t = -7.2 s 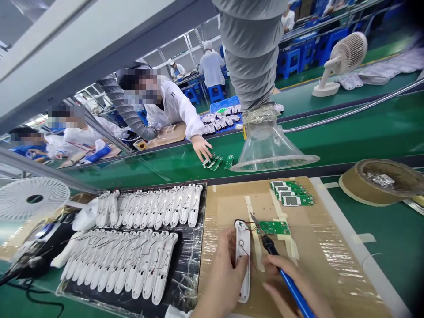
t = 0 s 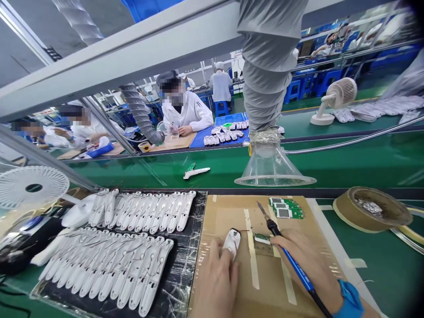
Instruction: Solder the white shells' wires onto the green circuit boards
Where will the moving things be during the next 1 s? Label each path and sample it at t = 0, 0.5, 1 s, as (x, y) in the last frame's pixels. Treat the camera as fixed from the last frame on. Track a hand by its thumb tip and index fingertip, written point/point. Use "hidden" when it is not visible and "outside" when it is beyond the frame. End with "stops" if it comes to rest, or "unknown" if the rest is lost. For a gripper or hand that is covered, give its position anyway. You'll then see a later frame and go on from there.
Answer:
blue-handled soldering iron: (286, 253) (296, 260) (296, 257)
white plastic shell with wires: (229, 249) (239, 266) (248, 268)
left hand: (226, 260)/(230, 260) (238, 237)/(246, 227) (237, 230)/(240, 233)
right hand: (285, 249)/(269, 243) (288, 254)/(275, 246) (282, 253)/(278, 246)

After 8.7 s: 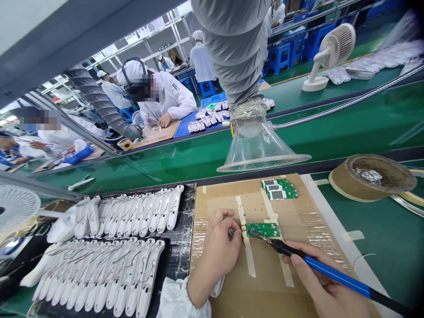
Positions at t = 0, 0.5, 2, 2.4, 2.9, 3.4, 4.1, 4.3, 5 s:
blue-handled soldering iron: (310, 261) (312, 261) (315, 260) (314, 264) (311, 267) (314, 266) (313, 268) (294, 281) (279, 283)
white plastic shell with wires: (221, 265) (222, 265) (225, 267) (225, 268) hidden hidden (229, 268) (244, 274) (257, 273)
left hand: (233, 232)/(237, 237) (233, 232)/(238, 237) (234, 230)/(240, 234) (235, 232)/(245, 235) (235, 232)/(243, 235) (233, 232)/(244, 235) (221, 255)/(228, 231) (233, 260)/(232, 227) (242, 261)/(241, 229)
right hand: (293, 253)/(284, 246) (296, 252)/(287, 246) (297, 253)/(288, 246) (298, 257)/(290, 249) (296, 259)/(289, 250) (299, 259)/(289, 250) (298, 264)/(289, 249) (286, 276)/(275, 266) (265, 280)/(257, 267)

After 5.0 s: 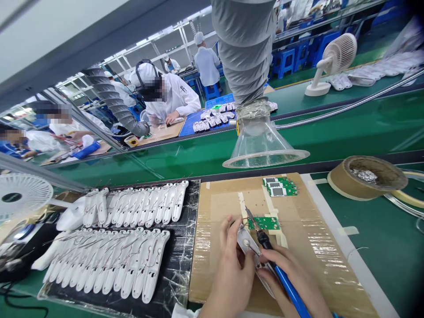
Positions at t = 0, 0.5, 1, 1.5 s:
blue-handled soldering iron: (277, 268) (288, 243) (292, 242) (292, 242)
white plastic shell with wires: (257, 259) (261, 259) (264, 253) (266, 253)
left hand: (243, 249)/(243, 220) (258, 246)/(264, 253) (260, 242)/(267, 249) (260, 239)/(268, 244)
right hand: (264, 266)/(257, 253) (267, 241)/(270, 226) (272, 237)/(274, 224) (274, 237)/(274, 224)

